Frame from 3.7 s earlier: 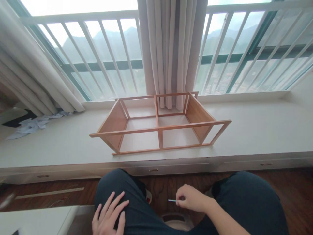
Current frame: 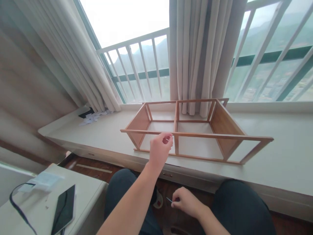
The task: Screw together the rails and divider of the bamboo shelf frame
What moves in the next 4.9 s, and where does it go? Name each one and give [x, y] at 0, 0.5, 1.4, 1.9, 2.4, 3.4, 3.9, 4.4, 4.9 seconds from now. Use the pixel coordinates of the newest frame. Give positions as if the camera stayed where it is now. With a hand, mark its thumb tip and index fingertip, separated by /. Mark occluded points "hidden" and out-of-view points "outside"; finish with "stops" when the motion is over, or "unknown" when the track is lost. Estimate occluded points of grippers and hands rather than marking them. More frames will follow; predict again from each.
silver hex key: [170, 200] [169, 201] [171, 203] hidden hidden [172, 201] [174, 194] [176, 172] [174, 148]
left hand: [171, 139]/[172, 138] [175, 137]/[175, 137] [178, 135]/[174, 129] [177, 134]/[175, 131] [177, 134]/[176, 129] [176, 135]/[175, 129] [176, 131]/[176, 130] [166, 137]/[168, 140] [174, 139]/[178, 144]
right hand: [173, 207]/[173, 208] [173, 207]/[172, 208] [173, 207]/[173, 209] [174, 209]/[174, 211] [175, 209]/[175, 211] [175, 202]/[176, 205] [176, 197]/[177, 200] [179, 175]/[179, 181] [175, 148]/[175, 152]

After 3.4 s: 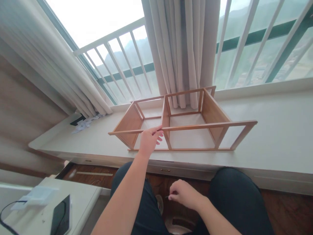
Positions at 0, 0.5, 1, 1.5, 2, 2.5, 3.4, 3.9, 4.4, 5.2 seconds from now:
silver hex key: [167, 196] [168, 190] [168, 169] [161, 146] [161, 136] [161, 136] [160, 135] [162, 136] [162, 136] [163, 134]
left hand: [162, 132]/[162, 126] [162, 128]/[163, 126] [151, 136]/[155, 138] [160, 137]/[166, 141] [165, 135]/[164, 130] [168, 134]/[165, 129] [168, 134]/[163, 126] [171, 138]/[163, 134] [169, 137]/[166, 134] [165, 134]/[163, 129]
right hand: [170, 198]/[172, 200] [171, 192]/[172, 195] [171, 171]/[172, 177] [162, 146]/[162, 150] [161, 141]/[161, 144] [162, 141]/[161, 144] [162, 140]/[161, 143] [163, 141]/[162, 144] [166, 136]/[169, 145] [160, 131]/[161, 136]

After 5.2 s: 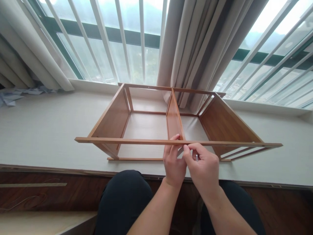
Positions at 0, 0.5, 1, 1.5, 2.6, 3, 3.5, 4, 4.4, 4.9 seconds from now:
silver hex key: [192, 153] [195, 157] [193, 153] hidden [197, 152] [197, 160] [203, 162] [196, 169] [195, 163] [193, 157]
left hand: [185, 148]/[184, 142] [185, 149]/[185, 142] [186, 148]/[185, 141] [186, 146]/[184, 139] [186, 150]/[179, 146] [197, 165]/[193, 176] [204, 167]/[205, 170] [196, 156]/[196, 162] [195, 152]/[195, 156] [193, 150]/[194, 153]
right hand: [186, 146]/[185, 153] [189, 151]/[188, 157] [187, 148]/[186, 154] [186, 145]/[184, 152] [190, 148]/[192, 154] [203, 163]/[194, 161] [203, 169]/[197, 156] [199, 175]/[203, 173] [198, 169]/[198, 171] [195, 166]/[197, 168]

